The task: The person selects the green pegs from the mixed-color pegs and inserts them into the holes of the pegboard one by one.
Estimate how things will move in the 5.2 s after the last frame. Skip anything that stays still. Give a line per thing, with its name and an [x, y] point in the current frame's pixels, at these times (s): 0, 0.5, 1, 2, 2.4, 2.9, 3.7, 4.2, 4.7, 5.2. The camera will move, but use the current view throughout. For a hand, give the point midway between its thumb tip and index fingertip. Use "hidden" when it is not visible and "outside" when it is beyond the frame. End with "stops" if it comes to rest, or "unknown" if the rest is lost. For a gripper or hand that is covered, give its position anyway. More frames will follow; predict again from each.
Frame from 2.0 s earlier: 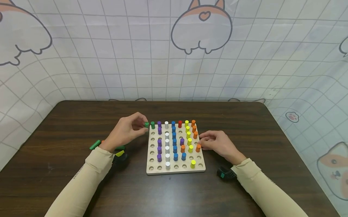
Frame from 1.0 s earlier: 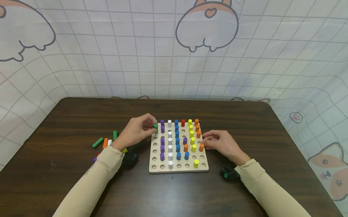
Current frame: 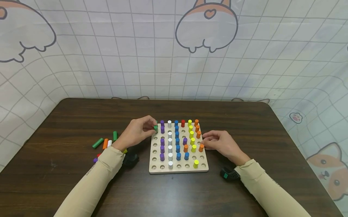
left hand: [156, 128] [156, 128] [155, 128] [133, 126] [125, 128] [118, 130] [113, 133] [110, 133] [104, 136] [103, 137]

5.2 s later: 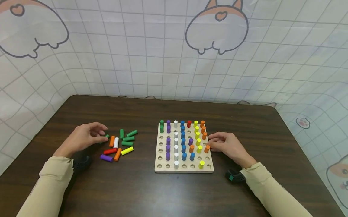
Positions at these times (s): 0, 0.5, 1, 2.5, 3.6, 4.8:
green cylindrical peg: [105, 137] [106, 137] [105, 136] [113, 123] [129, 126] [145, 128]
left hand: [110, 134] [110, 136] [109, 135] [116, 125] [131, 127] [147, 129]

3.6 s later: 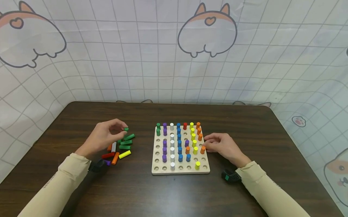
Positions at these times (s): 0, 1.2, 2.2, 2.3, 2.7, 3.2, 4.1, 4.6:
green cylindrical peg: [126, 130] [142, 131] [153, 133] [154, 134] [157, 135] stops
left hand: [128, 130] [143, 132] [155, 133] [155, 133] [158, 134] [158, 135] [157, 135] [147, 133]

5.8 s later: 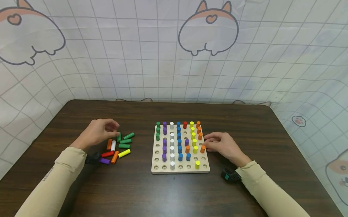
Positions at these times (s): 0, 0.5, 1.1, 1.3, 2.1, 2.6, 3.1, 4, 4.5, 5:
green cylindrical peg: [119, 137] [119, 136] [121, 134] [121, 133] [123, 131] [127, 128] [134, 127] [145, 128] [150, 130] [152, 133]
left hand: [121, 131] [123, 133] [124, 132] [124, 131] [127, 129] [130, 128] [135, 127] [147, 128] [152, 130] [153, 133]

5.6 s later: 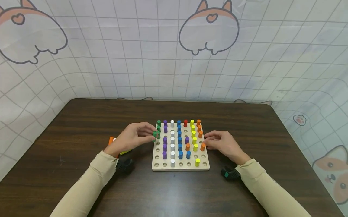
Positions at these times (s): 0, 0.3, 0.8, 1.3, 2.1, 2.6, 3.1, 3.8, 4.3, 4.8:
left hand: [156, 135] [158, 138] [158, 140] [158, 141] [157, 139] [146, 132] [137, 130] [132, 131] stops

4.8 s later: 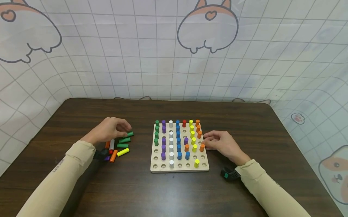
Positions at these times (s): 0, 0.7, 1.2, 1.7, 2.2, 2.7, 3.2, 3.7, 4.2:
green cylindrical peg: [129, 134] [132, 133] [133, 130] [134, 129] [139, 131] [145, 135] [150, 139] [152, 139] [154, 142]
left hand: [131, 133] [135, 132] [135, 130] [136, 129] [141, 132] [147, 137] [152, 140] [153, 141] [155, 143]

